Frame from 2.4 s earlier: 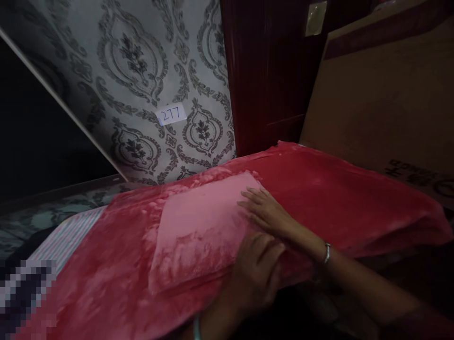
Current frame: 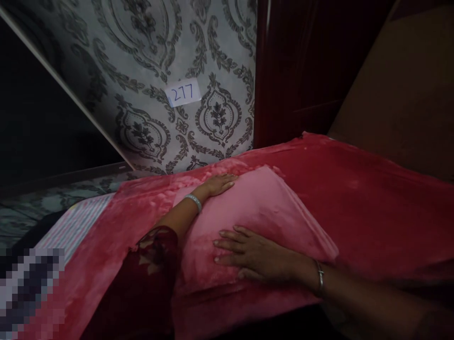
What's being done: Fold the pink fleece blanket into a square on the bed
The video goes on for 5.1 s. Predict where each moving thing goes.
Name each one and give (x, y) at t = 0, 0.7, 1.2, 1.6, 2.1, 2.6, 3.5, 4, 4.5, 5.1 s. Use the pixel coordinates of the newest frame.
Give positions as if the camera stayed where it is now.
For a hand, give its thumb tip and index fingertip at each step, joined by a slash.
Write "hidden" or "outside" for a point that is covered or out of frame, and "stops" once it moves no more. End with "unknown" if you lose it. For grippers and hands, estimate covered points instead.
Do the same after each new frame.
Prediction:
left hand: (234, 184)/(238, 179) (225, 228)/(235, 209) (202, 189)/(205, 182) (209, 210)/(214, 194) (198, 192)/(202, 184) (240, 199)/(246, 186) (261, 169)/(261, 163) (272, 228)/(284, 210) (240, 177)/(238, 175) (265, 279)/(273, 241)
right hand: (235, 279)/(215, 263) (213, 296)/(191, 278) (214, 293)/(194, 275) (186, 322)/(166, 302) (186, 320)/(165, 308) (247, 249)/(237, 230) (278, 262)/(270, 230) (278, 260)/(270, 231) (279, 259)/(270, 232) (288, 244)/(273, 220)

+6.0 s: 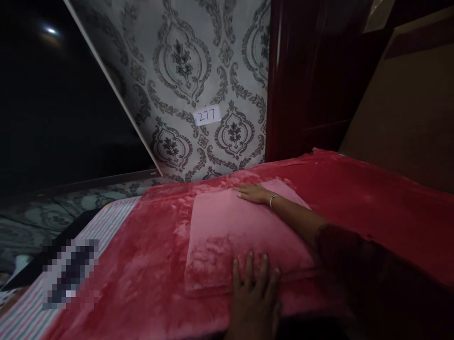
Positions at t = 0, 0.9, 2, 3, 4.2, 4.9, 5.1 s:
pink fleece blanket: (247, 234) (247, 234) (247, 234) (247, 234) (247, 167) (254, 191) (245, 197)
left hand: (283, 302)/(278, 269) (243, 293)/(249, 263) (220, 291)/(225, 264) (246, 273)/(260, 250) (248, 118)/(248, 112) (183, 154)/(176, 151) (169, 178)/(162, 172)
right hand: (237, 195)/(233, 188) (221, 199)/(217, 193) (203, 202)/(200, 194) (328, 237)/(326, 217) (293, 252)/(273, 249) unknown

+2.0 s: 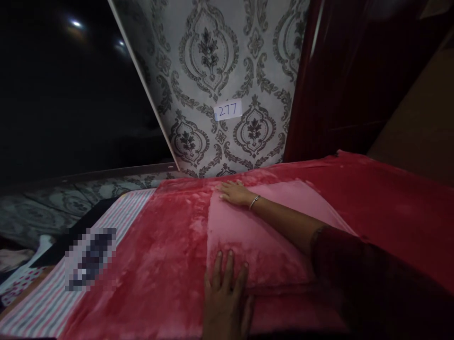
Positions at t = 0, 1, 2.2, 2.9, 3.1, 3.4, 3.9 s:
pink fleece blanket: (273, 233) (273, 233) (282, 164) (287, 191) (287, 198) (286, 237) (274, 234)
left hand: (239, 291)/(246, 264) (267, 276)/(284, 253) (290, 108)/(292, 101) (211, 145)/(203, 142) (197, 170)/(189, 163) (203, 258)/(202, 251) unknown
right hand: (220, 198)/(216, 190) (365, 247)/(359, 225) (329, 260)/(300, 253) unknown

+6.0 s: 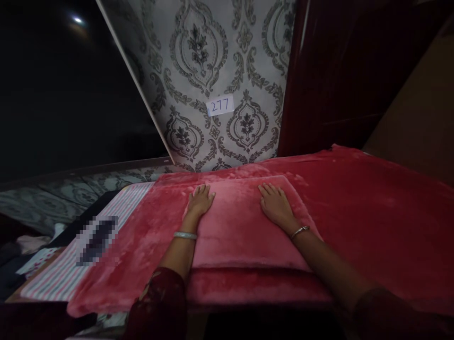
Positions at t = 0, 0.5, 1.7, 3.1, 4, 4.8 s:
left hand: (213, 193)/(210, 186) (207, 193)/(200, 189) (208, 189)/(203, 183) (246, 249)/(245, 225) (254, 189)/(252, 176) (209, 191)/(207, 185)
right hand: (263, 197)/(259, 188) (265, 192)/(260, 186) (264, 184)/(261, 182) (274, 221)/(270, 206) (270, 177)/(264, 170) (262, 188)/(260, 183)

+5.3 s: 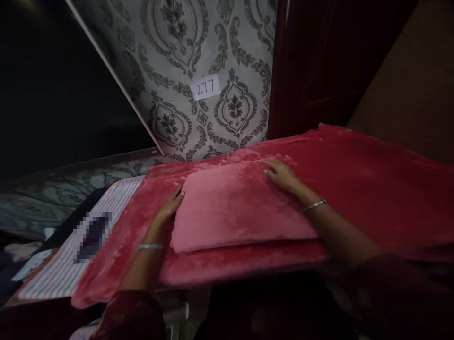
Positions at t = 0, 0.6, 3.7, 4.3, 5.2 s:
pink fleece blanket: (238, 205) (238, 205) (240, 223) (239, 221) (247, 222)
left hand: (185, 189)/(183, 184) (193, 225)/(195, 209) (190, 175)/(191, 182) unknown
right hand: (265, 171)/(258, 163) (286, 200)/(282, 184) (275, 161)/(275, 169) (279, 163)/(277, 172) (282, 168)/(284, 174)

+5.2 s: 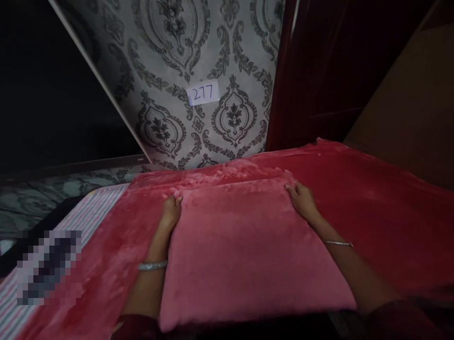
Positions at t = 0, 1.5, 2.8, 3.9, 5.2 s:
right hand: (283, 186)/(285, 192) (298, 218)/(292, 218) (324, 251)/(321, 231) (247, 189)/(251, 189) (261, 181)/(255, 176)

